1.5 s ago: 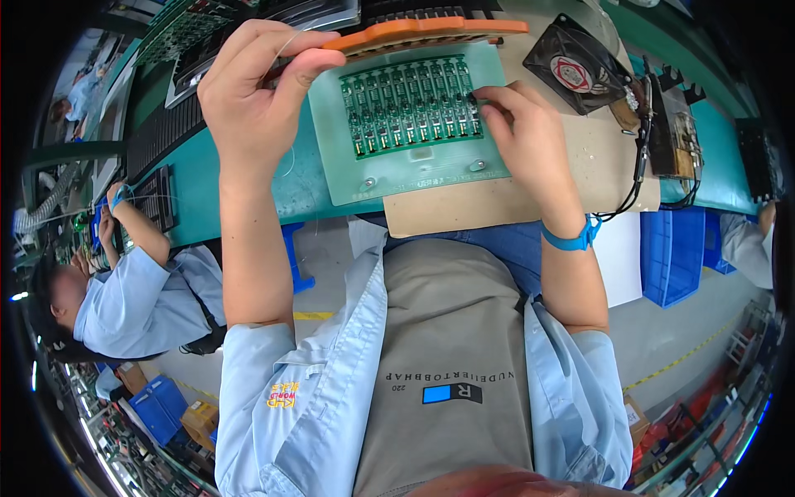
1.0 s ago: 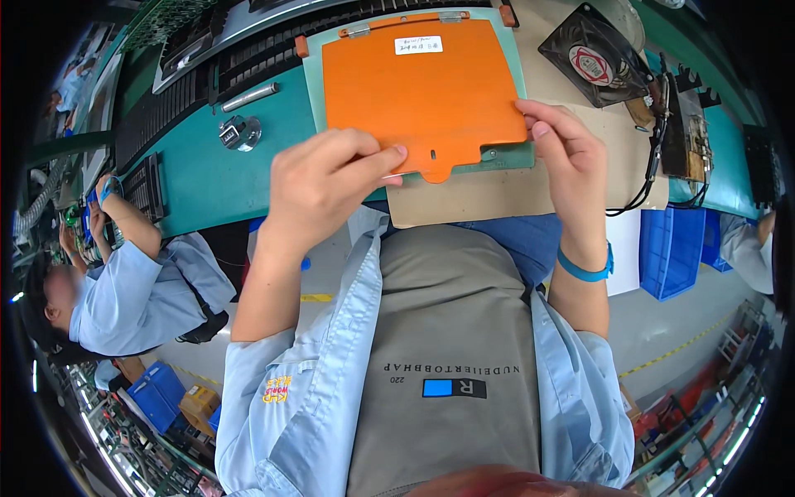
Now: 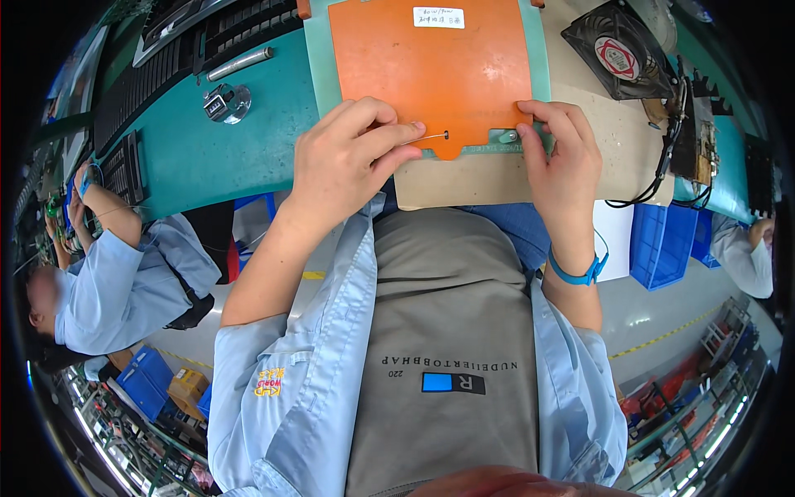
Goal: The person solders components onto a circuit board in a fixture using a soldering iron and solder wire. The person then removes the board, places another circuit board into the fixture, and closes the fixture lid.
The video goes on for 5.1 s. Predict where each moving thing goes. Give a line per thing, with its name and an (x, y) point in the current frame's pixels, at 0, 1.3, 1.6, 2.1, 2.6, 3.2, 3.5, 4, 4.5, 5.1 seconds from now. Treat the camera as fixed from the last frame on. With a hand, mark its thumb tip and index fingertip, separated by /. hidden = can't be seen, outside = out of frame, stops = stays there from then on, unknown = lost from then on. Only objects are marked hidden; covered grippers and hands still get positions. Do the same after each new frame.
green fixture with orange lid: (430, 70) (441, 53) (439, 50) (434, 52) (433, 49) (427, 54) (427, 54) (427, 54) (432, 61) (479, 60)
thin solder wire: (427, 137) (385, 89) (384, 91) (378, 107) (386, 109) (371, 108) (366, 113) (366, 96) (332, 71) (393, 162)
left hand: (408, 149)/(411, 134) (373, 113)/(366, 94) (365, 115)/(360, 92) (363, 127)/(363, 98) (362, 131)/(362, 105) (359, 123)/(352, 124) (364, 131)/(342, 149) (356, 122)/(354, 117) (348, 98)/(304, 65) (323, 220)/(232, 160)
right hand: (529, 129)/(524, 108) (401, 138)/(390, 125) (385, 129)/(370, 118) (392, 132)/(375, 125) (392, 139)/(375, 130) (576, 166)/(572, 154) (576, 161)/(575, 148) (571, 151)/(569, 141) (552, 127)/(556, 90) (575, 93)/(584, 50)

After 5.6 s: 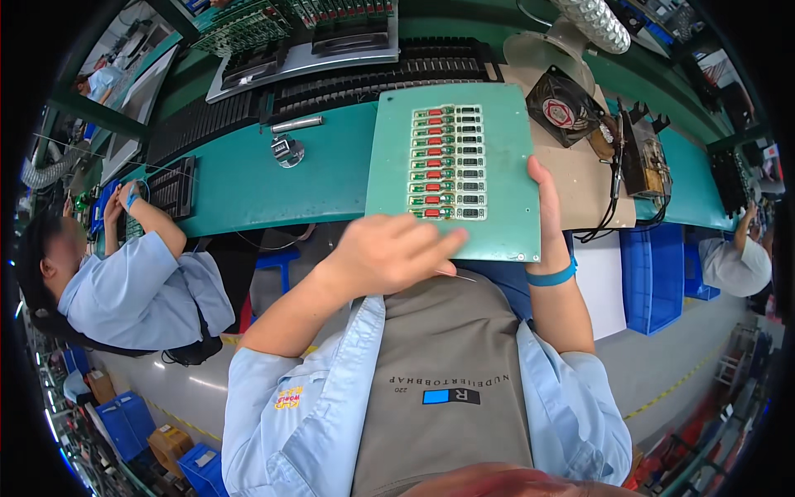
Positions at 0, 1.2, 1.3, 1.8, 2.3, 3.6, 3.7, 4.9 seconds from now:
green fixture with orange lid: (452, 169) (433, 150) (441, 148) stops
thin solder wire: (457, 277) (378, 170) (373, 164) (448, 183) (460, 198) (390, 167) (391, 166) (403, 62)
black soldering iron: (617, 159) (617, 159) (617, 159) (617, 159) (617, 159) (644, 201) (645, 205) (499, 143)
left hand: (432, 242)/(451, 230) (363, 174)/(361, 136) (363, 173)/(362, 131) (430, 197)/(452, 162) (405, 192)/(410, 193) (362, 163)/(363, 162) (360, 161)/(361, 159) (369, 61)/(375, 53)
right hand: (533, 157)/(486, 145) (491, 148)/(494, 130) (505, 154)/(511, 133) (455, 206)/(461, 200) (518, 211)/(522, 215) (644, 225)/(648, 206) (646, 227)/(650, 208) (487, 180)/(503, 148)

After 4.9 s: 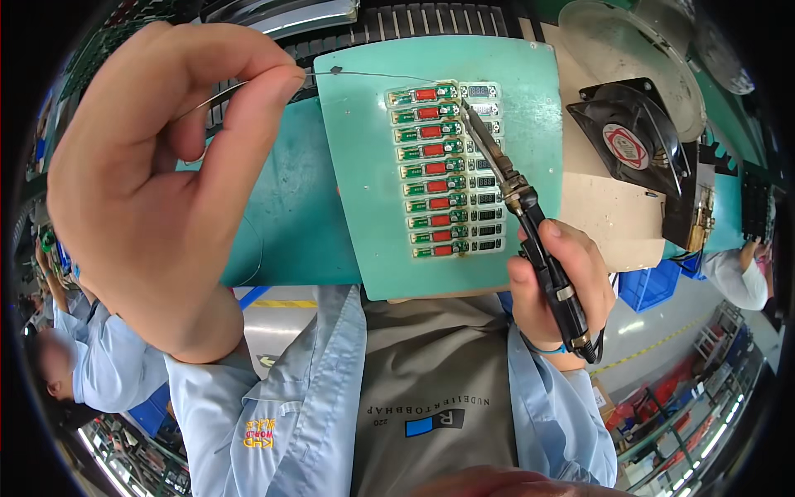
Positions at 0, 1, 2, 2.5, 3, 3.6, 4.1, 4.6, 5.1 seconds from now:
thin solder wire: (348, 73) (330, 62) (336, 65) (350, 64) (334, 64) hidden hidden hidden hidden
black soldering iron: (534, 230) (520, 212) (517, 209) (514, 207) (527, 211) (517, 223) stops
left hand: (260, 90)/(265, 73) (285, 55)/(248, 72) (272, 65)/(247, 66) (282, 66)/(266, 60) (268, 77)/(267, 63) unknown
right hand: (499, 261)/(537, 227) (479, 244)/(523, 201) (479, 244)/(520, 202) (478, 247)/(520, 207) (489, 265)/(533, 225) (491, 274)/(531, 241) unknown

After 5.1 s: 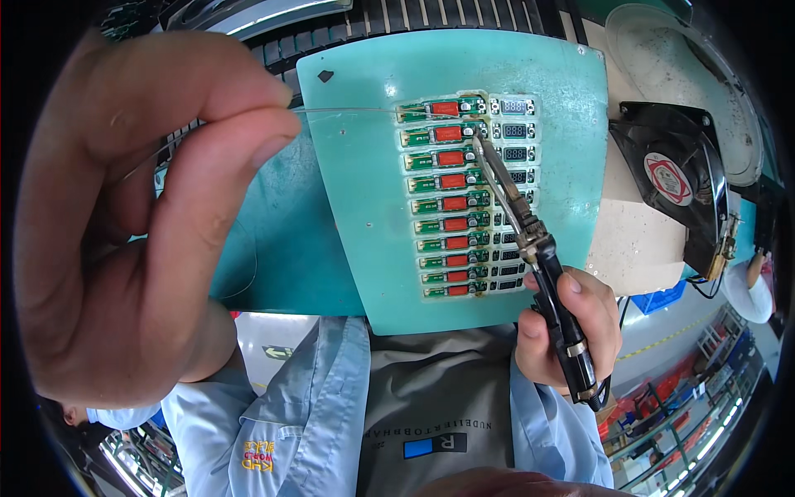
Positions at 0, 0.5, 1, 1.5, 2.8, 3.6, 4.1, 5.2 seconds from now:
black soldering iron: (543, 258) (546, 281) (538, 275) hidden (536, 291) (534, 291) (546, 302) (531, 304)
right hand: (508, 315)/(556, 284) (520, 336)/(568, 301) (505, 321)/(548, 298) unknown

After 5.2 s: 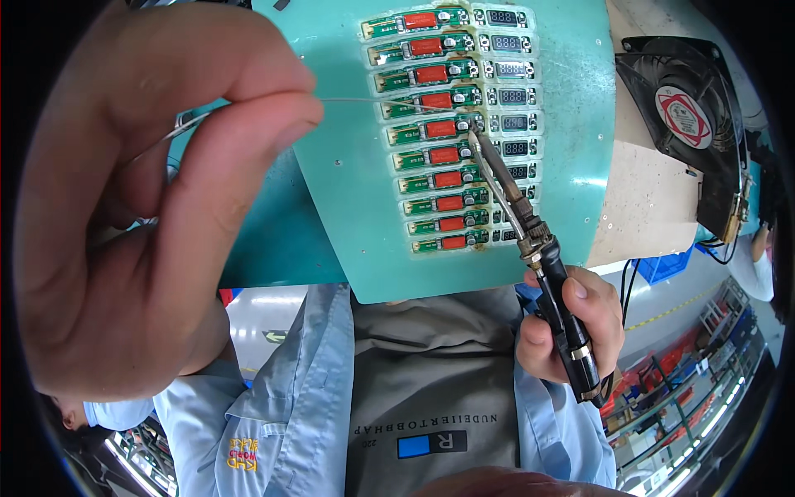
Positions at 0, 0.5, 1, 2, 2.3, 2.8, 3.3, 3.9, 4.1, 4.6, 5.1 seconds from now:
black soldering iron: (544, 258) (561, 264) (541, 275) (557, 279) (557, 285) (539, 286) (535, 287) (550, 295) (548, 301) (539, 299) (535, 299)
right hand: (518, 323)/(566, 277) (531, 338)/(585, 301) (517, 336)/(562, 301) (526, 353)/(577, 309) (531, 362)/(583, 318) (509, 345)/(557, 316) (514, 352)/(560, 318) (524, 360)/(573, 330) (528, 365)/(570, 335) (508, 362)/(555, 328) (505, 358)/(552, 330)

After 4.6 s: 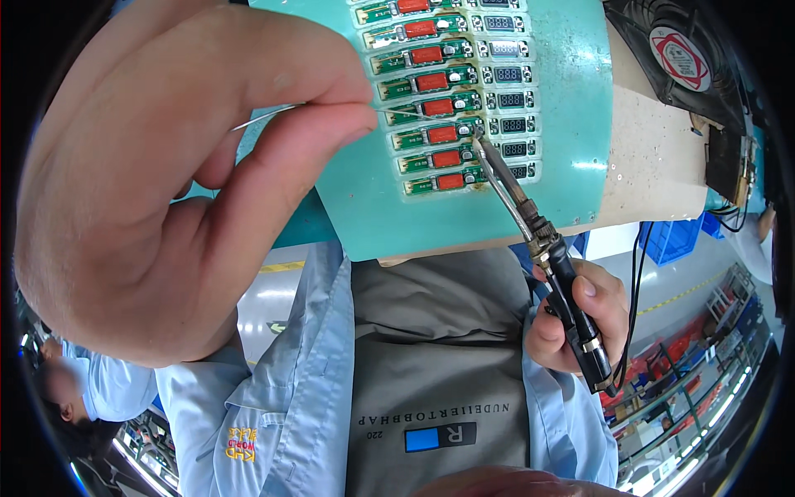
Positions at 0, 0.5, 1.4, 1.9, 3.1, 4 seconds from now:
black soldering iron: (550, 252) (547, 252) (573, 265) (554, 274) (546, 266) (566, 279)
right hand: (520, 327)/(571, 284) (516, 323)/(568, 287) (548, 352)/(596, 309) (535, 348)/(579, 308) (516, 330)/(564, 296) (529, 346)/(586, 314)

